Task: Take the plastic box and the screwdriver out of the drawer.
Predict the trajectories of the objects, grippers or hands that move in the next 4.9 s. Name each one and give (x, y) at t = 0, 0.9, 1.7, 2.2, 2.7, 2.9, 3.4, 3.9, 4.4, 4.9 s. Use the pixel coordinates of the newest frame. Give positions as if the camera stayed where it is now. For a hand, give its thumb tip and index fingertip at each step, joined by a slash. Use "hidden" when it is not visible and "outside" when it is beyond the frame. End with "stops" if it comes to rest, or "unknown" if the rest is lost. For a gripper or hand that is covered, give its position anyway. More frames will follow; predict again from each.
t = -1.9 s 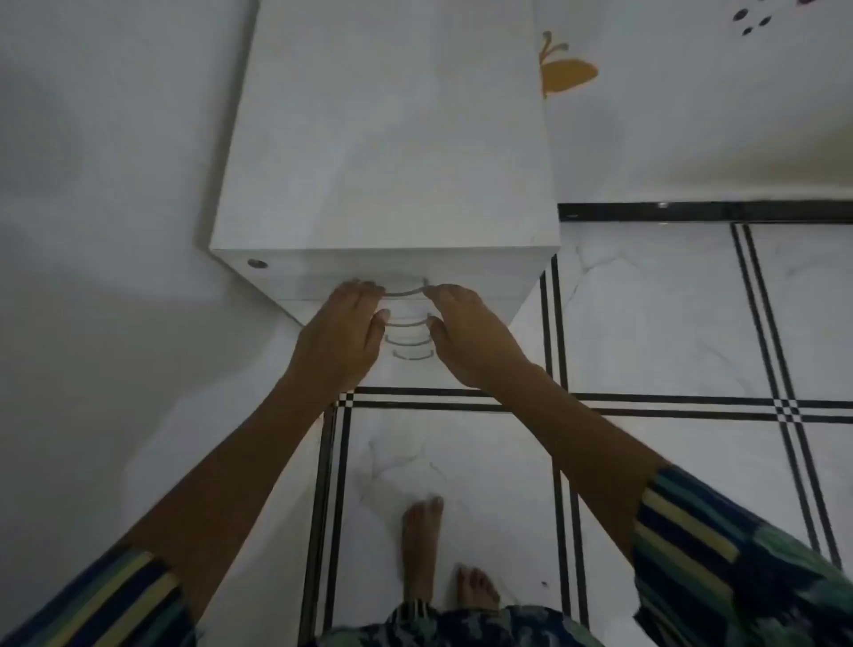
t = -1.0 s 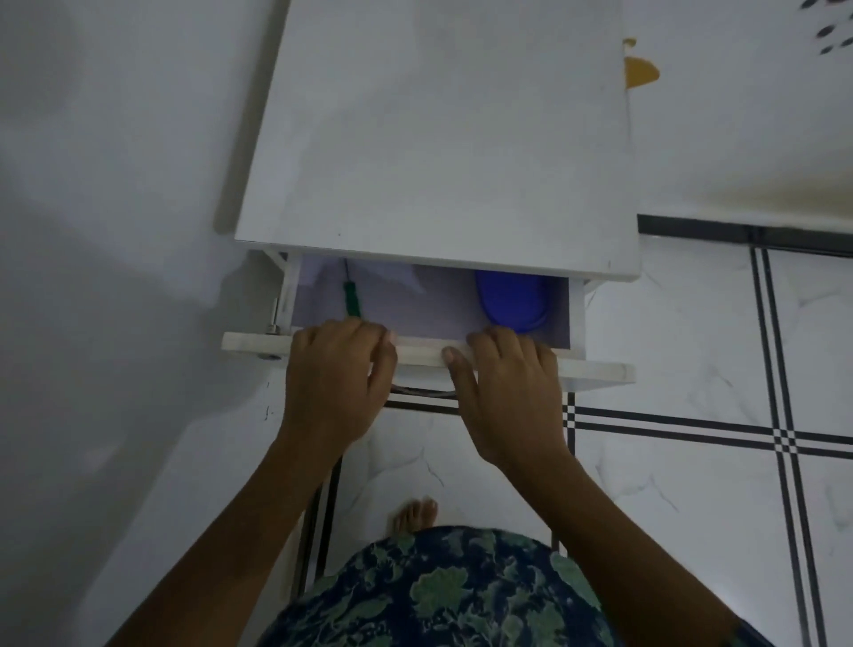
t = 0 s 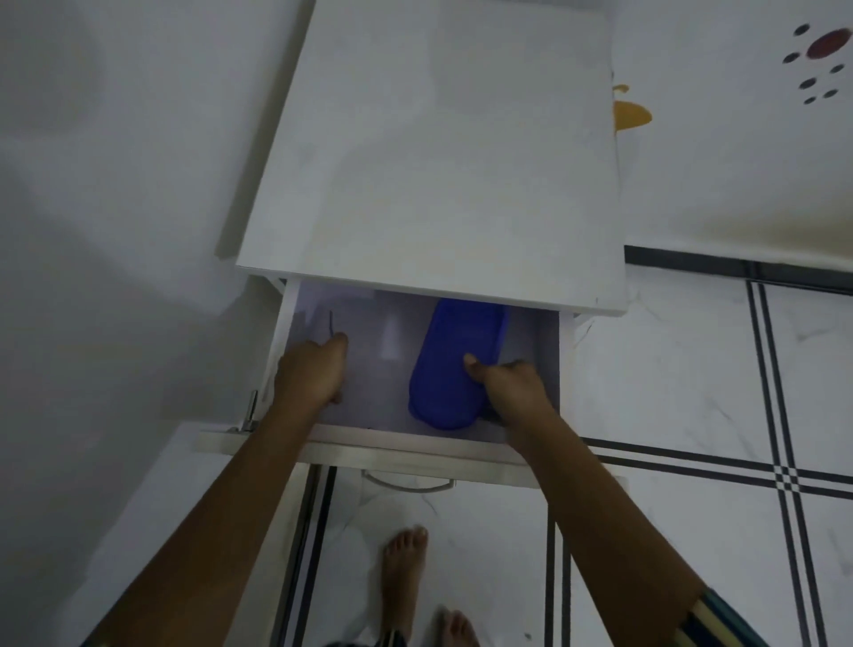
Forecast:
white top drawer with metal handle: (407, 394) (396, 385) (396, 339) (396, 339) (396, 339) (396, 339) (396, 339) hidden hidden hidden
oval plastic box with blue lid: (456, 363) (486, 416) (517, 316) (714, 366) hidden hidden hidden hidden hidden outside
green-handled screwdriver: (332, 340) (323, 393) (375, 281) (466, 277) outside hidden hidden hidden hidden outside
left hand: (341, 344)/(346, 372) (336, 397)/(361, 416) (396, 271)/(416, 289) (503, 261)/(517, 313) unknown
right hand: (461, 356)/(475, 371) (513, 431)/(517, 371) (549, 335)/(552, 296) (767, 399)/(747, 340) unknown

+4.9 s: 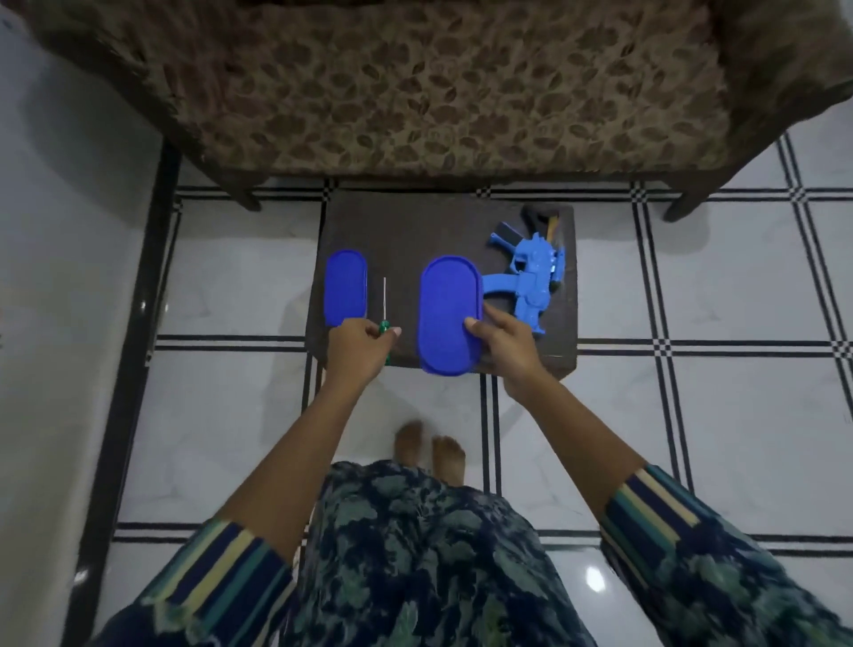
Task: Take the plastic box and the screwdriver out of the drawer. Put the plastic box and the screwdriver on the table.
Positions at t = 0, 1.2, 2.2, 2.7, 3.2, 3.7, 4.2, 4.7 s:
green-handled screwdriver: (385, 317) (400, 283) (399, 305) stops
left hand: (396, 327)/(379, 356) (404, 288)/(401, 289) (726, 268)/(697, 267) (809, 137)/(776, 158) outside/(734, 14) outside outside/(523, 5) (485, 105)/(494, 120)
right hand: (465, 320)/(471, 304) (468, 286)/(466, 289) (799, 302)/(784, 274) outside outside outside outside (442, 74)/(428, 104)

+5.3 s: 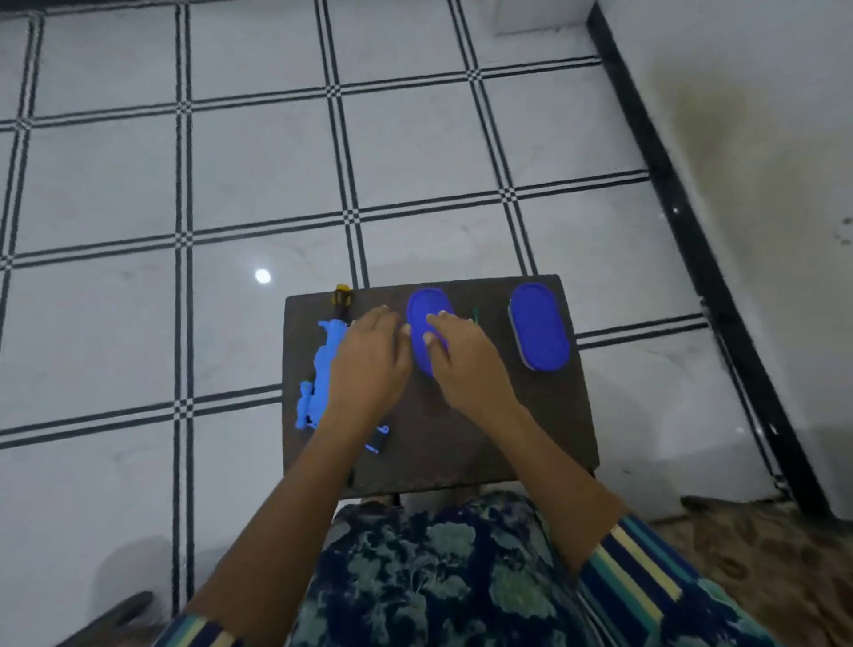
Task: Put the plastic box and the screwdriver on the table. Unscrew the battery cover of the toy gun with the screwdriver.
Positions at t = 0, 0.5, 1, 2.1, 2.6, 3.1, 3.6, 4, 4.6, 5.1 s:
green-handled screwdriver: (476, 317) (476, 317) (476, 317) (476, 317) (476, 317) (455, 394) (424, 390) (405, 398) (384, 385) (381, 391)
left hand: (403, 329)/(398, 335) (408, 344)/(405, 334) (419, 432)/(414, 414) (411, 410)/(409, 405) (422, 407)/(421, 400) (385, 424)/(384, 415) (386, 461)/(374, 414) (380, 453)/(370, 415) (379, 451)/(368, 412) (378, 446)/(369, 410)
right hand: (431, 337)/(434, 321) (431, 341)/(430, 326) (448, 422)/(447, 402) (477, 381)/(481, 371) (461, 385)/(474, 363) (433, 433)/(444, 444) (430, 398)/(434, 390) (399, 416)/(406, 408) (382, 423)/(386, 401) (377, 427)/(377, 411)

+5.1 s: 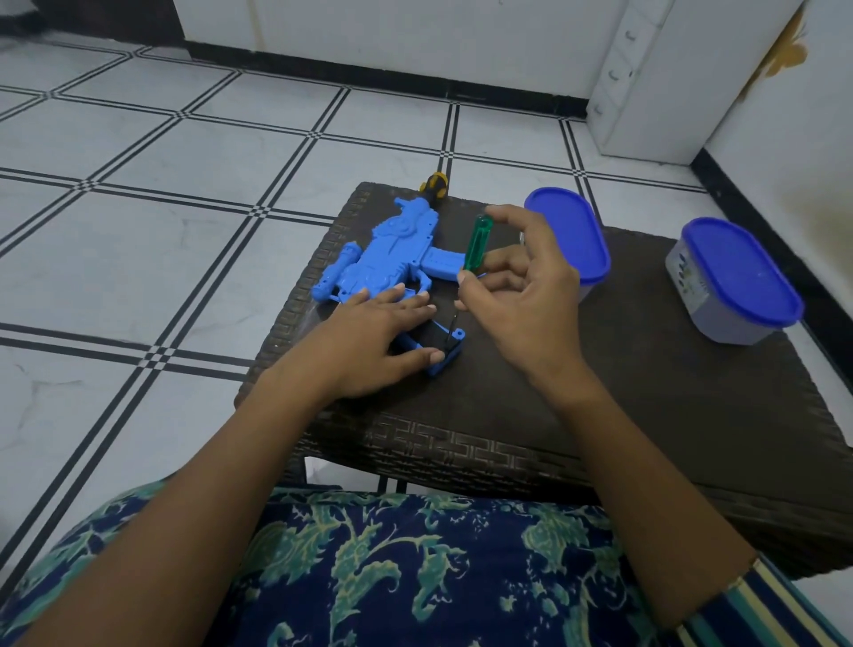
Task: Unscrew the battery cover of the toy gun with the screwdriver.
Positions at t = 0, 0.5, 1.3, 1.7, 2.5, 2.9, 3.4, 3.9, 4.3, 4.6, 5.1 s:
green-handled screwdriver: (468, 276) (463, 280) (471, 290) stops
left hand: (439, 352)/(438, 298) (443, 364)/(440, 299) stops
right hand: (465, 274)/(486, 216) (448, 268)/(479, 220) (463, 245)/(483, 224) (471, 242)/(481, 212) (493, 237)/(485, 213) (487, 242)/(481, 215) (481, 241)/(479, 227) (467, 243)/(473, 227) (478, 240)/(474, 220) (491, 243)/(485, 213) (488, 240)/(479, 218)

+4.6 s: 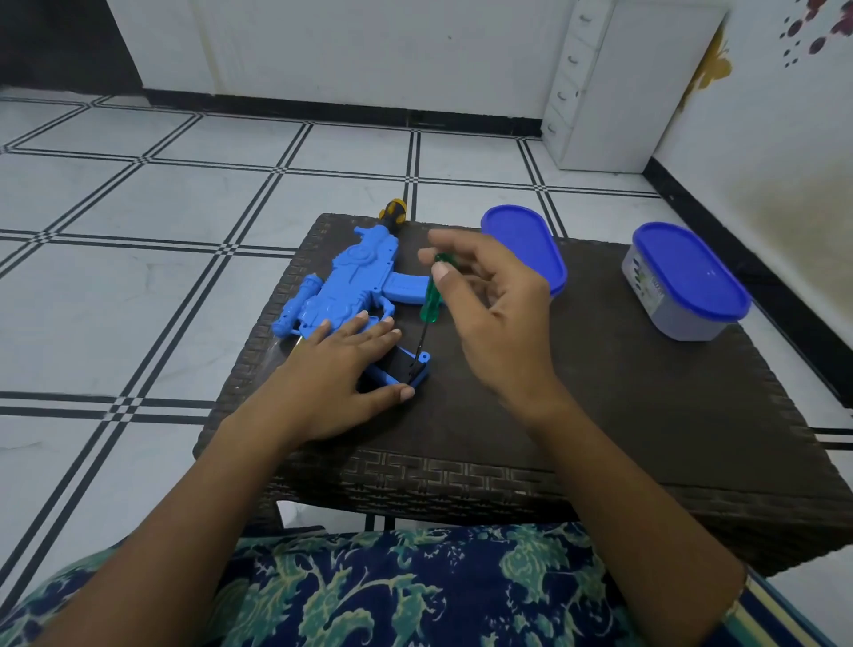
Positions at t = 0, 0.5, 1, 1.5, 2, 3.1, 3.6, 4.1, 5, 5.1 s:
left hand: (411, 391)/(406, 323) (412, 386)/(408, 323) (403, 362)/(404, 329) stops
right hand: (442, 265)/(433, 236) (437, 262)/(427, 242) (431, 274)/(432, 239) (448, 271)/(440, 238) (446, 275)/(439, 242) (434, 279)/(436, 243) (425, 284)/(425, 239) (425, 284)/(433, 241) (418, 281)/(430, 245) (426, 277)/(435, 249)

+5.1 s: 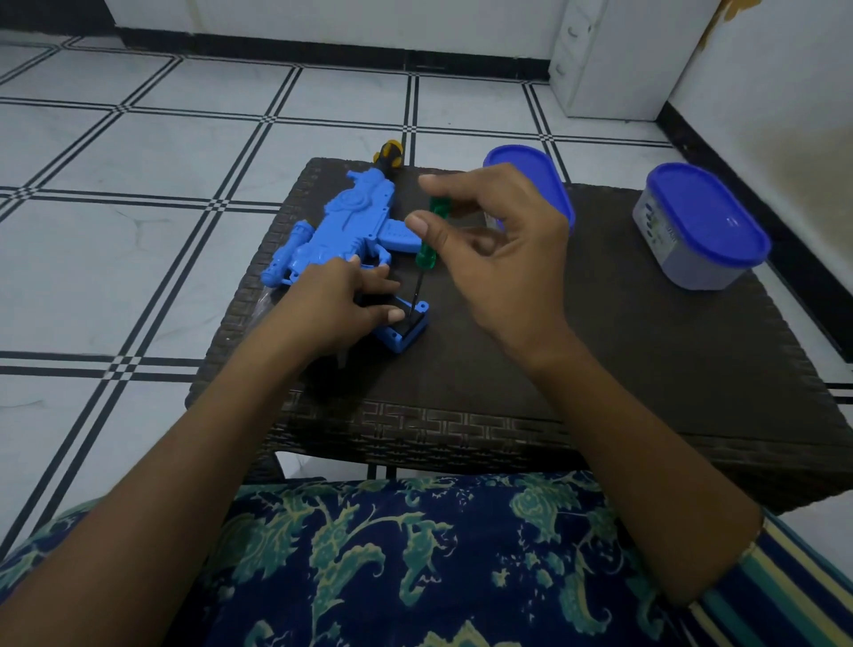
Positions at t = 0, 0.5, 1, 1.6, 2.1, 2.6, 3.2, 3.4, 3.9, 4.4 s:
right hand: (422, 214)/(432, 181) (425, 215)/(427, 179) (421, 212)/(422, 184) (420, 218)/(422, 181) (431, 212)/(426, 184) (437, 215)/(433, 183) (425, 222)/(440, 170) (430, 215)/(448, 164) (418, 228)/(433, 176) (416, 235)/(410, 183)

